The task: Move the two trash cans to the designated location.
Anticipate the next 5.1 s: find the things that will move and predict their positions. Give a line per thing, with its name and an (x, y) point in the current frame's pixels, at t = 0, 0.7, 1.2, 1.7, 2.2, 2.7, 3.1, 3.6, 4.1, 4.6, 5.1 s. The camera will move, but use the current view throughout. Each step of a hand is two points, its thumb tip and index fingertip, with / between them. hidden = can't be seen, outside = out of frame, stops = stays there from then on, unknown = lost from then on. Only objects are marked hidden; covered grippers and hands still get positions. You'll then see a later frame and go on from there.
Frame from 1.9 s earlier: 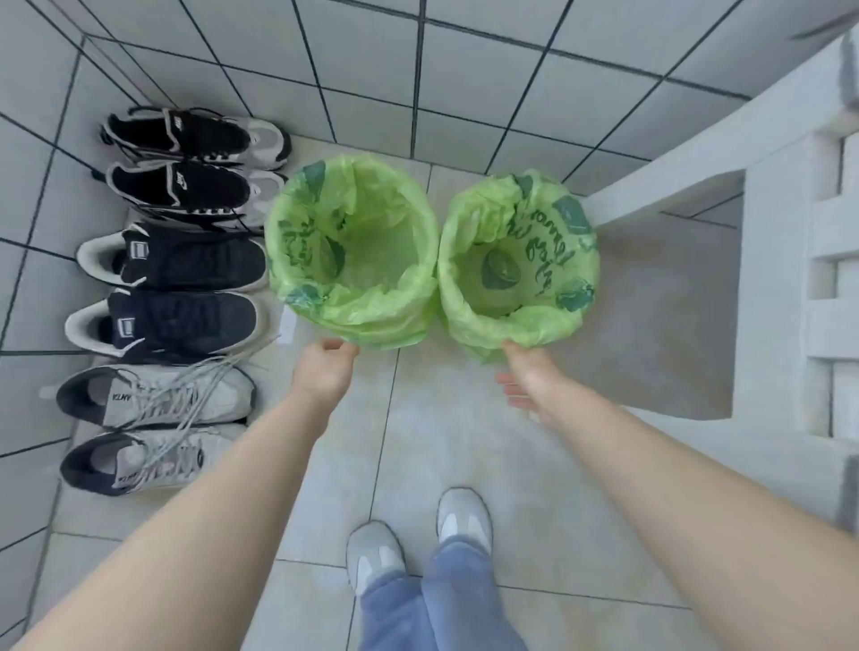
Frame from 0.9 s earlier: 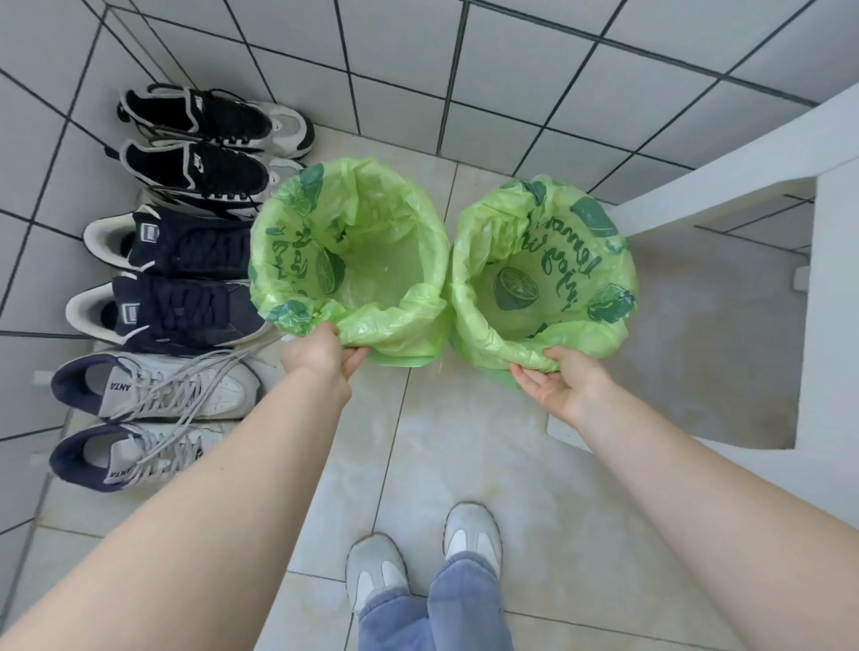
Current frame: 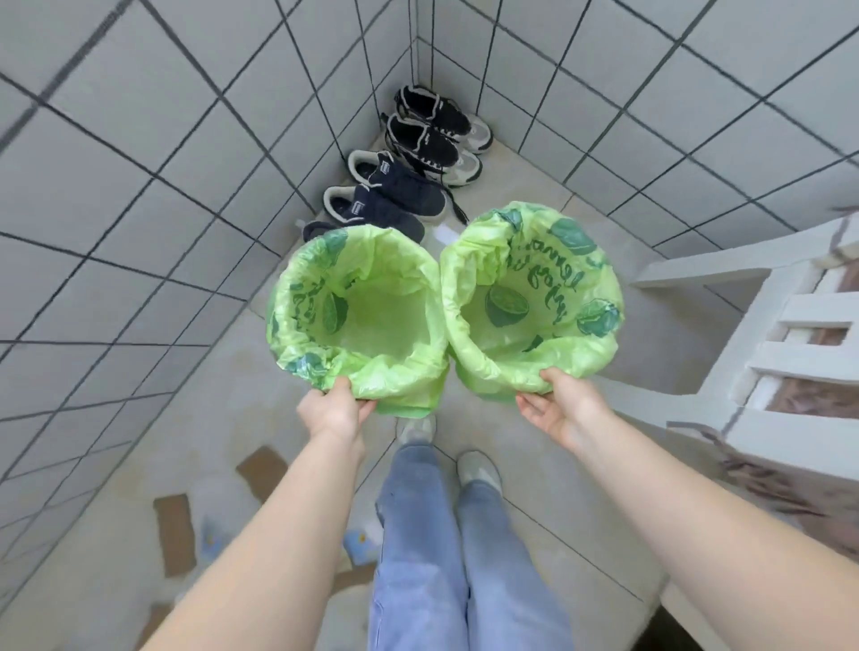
trash can with green liner: (360, 318) outside outside outside outside outside outside outside outside outside outside
trash can with green liner: (529, 299) (339, 556) outside outside outside outside outside outside outside outside outside
left hand: (347, 386)/(345, 384) outside outside outside outside outside outside outside outside outside outside
right hand: (534, 376)/(534, 368) outside outside outside outside outside outside outside outside outside outside

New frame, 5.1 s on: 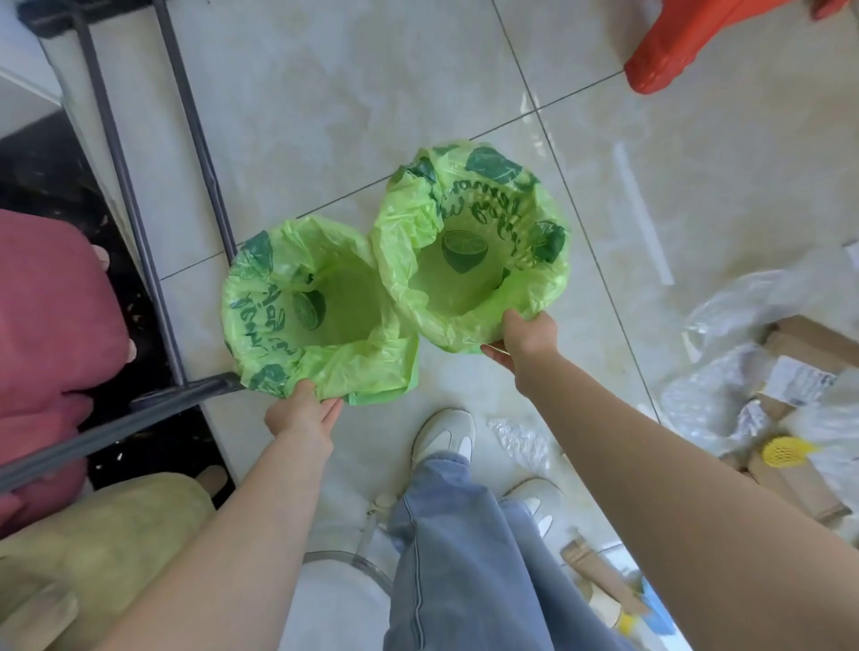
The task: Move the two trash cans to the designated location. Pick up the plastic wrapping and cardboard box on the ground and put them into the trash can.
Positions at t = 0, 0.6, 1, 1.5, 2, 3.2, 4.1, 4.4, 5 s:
trash can with green liner: (317, 311) (329, 327) (342, 332) (342, 332) hidden hidden hidden hidden hidden
trash can with green liner: (470, 247) (471, 248) (563, 332) stops
crumpled white paper: (750, 421) (750, 421) (750, 421) (750, 421) (750, 421) (750, 421) (728, 409) (724, 405) (719, 382)
yellow foam net: (787, 451) (787, 451) (787, 451) (787, 451) (787, 451) (787, 451) (751, 450) (736, 461) (720, 515)
left hand: (319, 385)/(318, 383) (339, 408)/(336, 419) (370, 367)/(355, 358) (648, 385)/(658, 379) (654, 422)/(659, 420) (674, 442)/(691, 436) (708, 387)/(732, 394) (708, 401)/(721, 403) (706, 427)/(701, 417)
right hand: (509, 316)/(506, 311) (525, 321)/(517, 321) (658, 379)/(643, 373) (736, 495)/(728, 479) (717, 488)/(716, 476) (721, 515)/(757, 516) (735, 471)/(773, 456) (743, 480)/(747, 467) (719, 523)/(731, 523)

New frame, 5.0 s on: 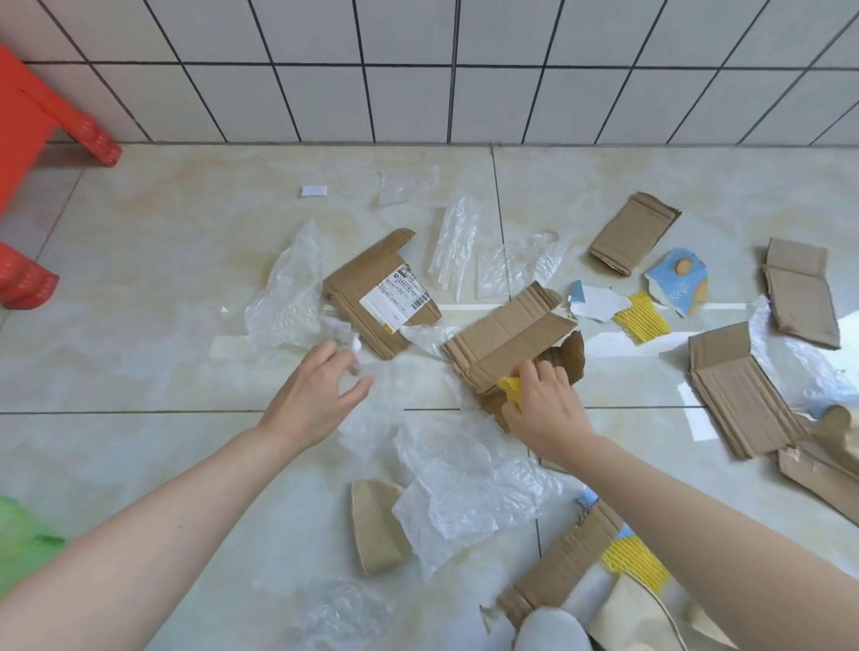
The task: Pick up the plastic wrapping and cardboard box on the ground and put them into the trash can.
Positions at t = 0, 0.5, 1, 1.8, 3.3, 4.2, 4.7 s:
crumpled white paper: (344, 338) (324, 348) (333, 358) (333, 358) (332, 360) (339, 389) (327, 392)
yellow foam net: (510, 389) (524, 398) (520, 398) (521, 439) (541, 403) (499, 420) (499, 423)
large clear plastic sheet: (467, 486) (467, 486) (467, 486) (467, 486) (485, 445) (466, 452) (456, 452)
left hand: (365, 377)/(353, 377) (333, 389)/(357, 389) (451, 449)/(434, 400) (369, 435)/(377, 440) (340, 407)/(336, 374) (334, 388)/(325, 380) (317, 398)/(316, 397)
right hand: (510, 399)/(519, 383) (536, 427)/(528, 389) (550, 412)/(538, 394) (482, 461)/(496, 454) (534, 416)/(541, 425) (491, 433)/(497, 396) (508, 432)/(496, 417)

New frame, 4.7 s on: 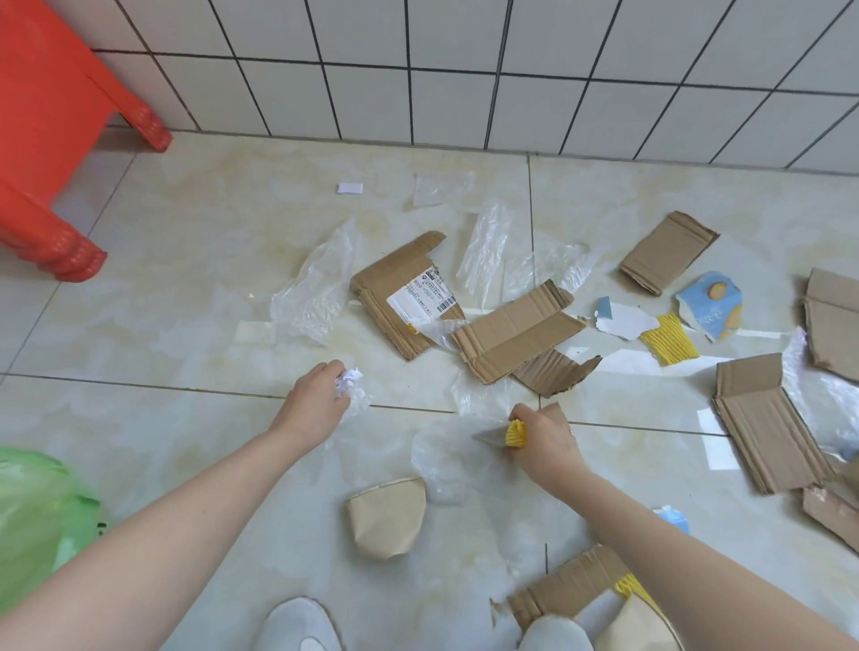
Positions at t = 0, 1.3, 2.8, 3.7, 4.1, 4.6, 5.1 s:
crumpled white paper: (349, 385) outside hidden hidden hidden hidden hidden
yellow foam net: (515, 432) outside (38, 522) (51, 481) stops
large clear plastic sheet: (470, 456) outside (1, 601) outside outside hidden hidden
left hand: (340, 391)/(340, 390) outside (17, 525)/(16, 471) (117, 408)/(137, 381) (261, 350)/(270, 332) (310, 335)/(307, 323) (315, 318)/(296, 306)
right hand: (524, 442)/(513, 426) outside (47, 538)/(5, 473) (322, 349)/(325, 326) (425, 324)/(432, 305) (443, 344)/(457, 316) (458, 334)/(456, 302)

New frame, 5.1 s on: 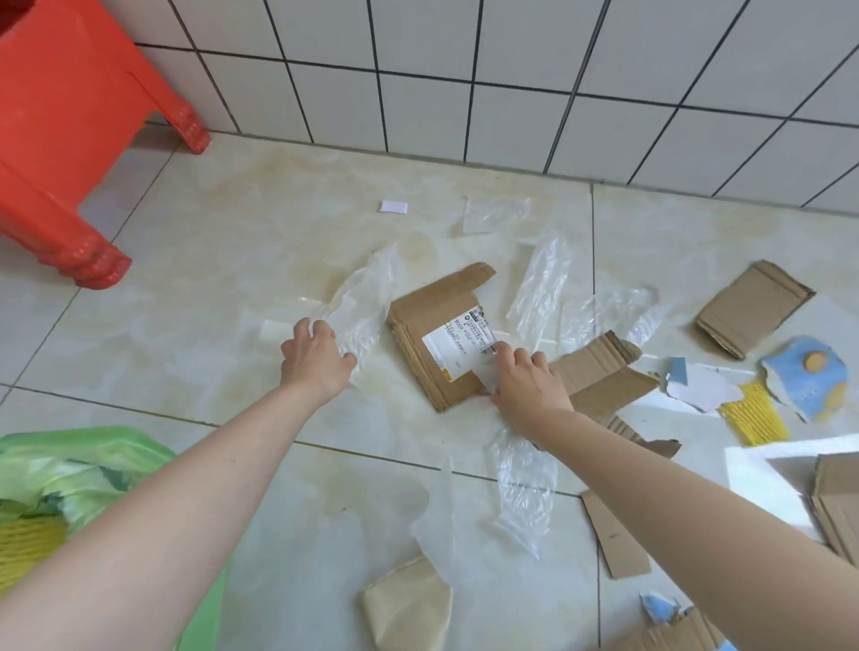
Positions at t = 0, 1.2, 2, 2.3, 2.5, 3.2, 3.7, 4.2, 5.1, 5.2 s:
cardboard piece with shipping label: (446, 338) (442, 354) (449, 354) (441, 350) (452, 420) (477, 483) (465, 456) (539, 449) (526, 456) (517, 453)
crumpled clear plastic bag: (357, 306) (412, 338) (410, 320) (380, 317) (401, 373) (458, 430) (427, 391) (504, 386) (509, 390) (495, 381)
folded brown cardboard piece: (597, 378) (571, 396) (579, 415) (620, 419) (646, 470) (603, 489) (652, 491) (672, 552) (643, 543) (649, 533)
translucent white wrapping paper: (489, 373) (611, 409) (602, 421) (642, 422) (659, 469) (604, 482) (667, 488) (685, 545) (655, 530) (662, 520)
left hand: (347, 354)/(326, 337) (421, 337)/(400, 353) (451, 359)/(407, 354) (431, 352)/(400, 349) (450, 421)/(423, 416) (467, 492)/(439, 484) (452, 457)/(441, 438) (526, 453)/(509, 411) (518, 458)/(504, 428) (505, 455)/(493, 423)
right hand: (505, 386)/(505, 349) (590, 397)/(592, 372) (563, 388)/(570, 378) (608, 388)/(626, 380) (627, 433)/(667, 443) (598, 451)/(617, 441) (659, 452)/(674, 440) (672, 509)/(717, 453) (640, 484)/(662, 486) (646, 470)/(668, 476)

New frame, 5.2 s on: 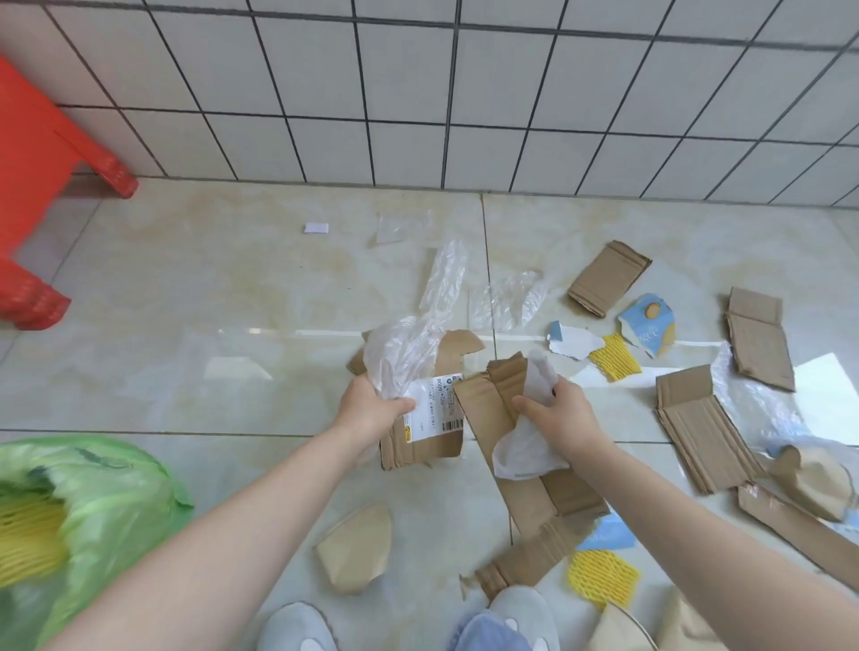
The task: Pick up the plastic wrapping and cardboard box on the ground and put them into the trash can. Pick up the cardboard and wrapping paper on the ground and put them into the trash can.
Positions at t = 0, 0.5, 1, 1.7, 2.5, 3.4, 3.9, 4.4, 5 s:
cardboard piece with shipping label: (424, 403) (207, 420) outside outside outside outside outside outside outside
crumpled clear plastic bag: (403, 352) (107, 346) outside outside outside outside (1, 609) outside outside
folded brown cardboard piece: (523, 443) (431, 429) (22, 559) outside outside outside (4, 575) (22, 572) (44, 568)
translucent white wrapping paper: (529, 430) (422, 401) outside outside outside (26, 598) hidden hidden hidden
left hand: (414, 405)/(404, 384) (159, 435)/(137, 415) outside outside (16, 611)/(17, 571) outside outside (78, 519)/(107, 496) (421, 493)/(432, 469)
right hand: (515, 396)/(531, 398) (386, 352)/(411, 363) outside/(16, 448) (4, 534)/(6, 518) outside/(7, 508) (28, 536)/(9, 537) (6, 545)/outside (258, 465)/(250, 445) (557, 524)/(546, 481)

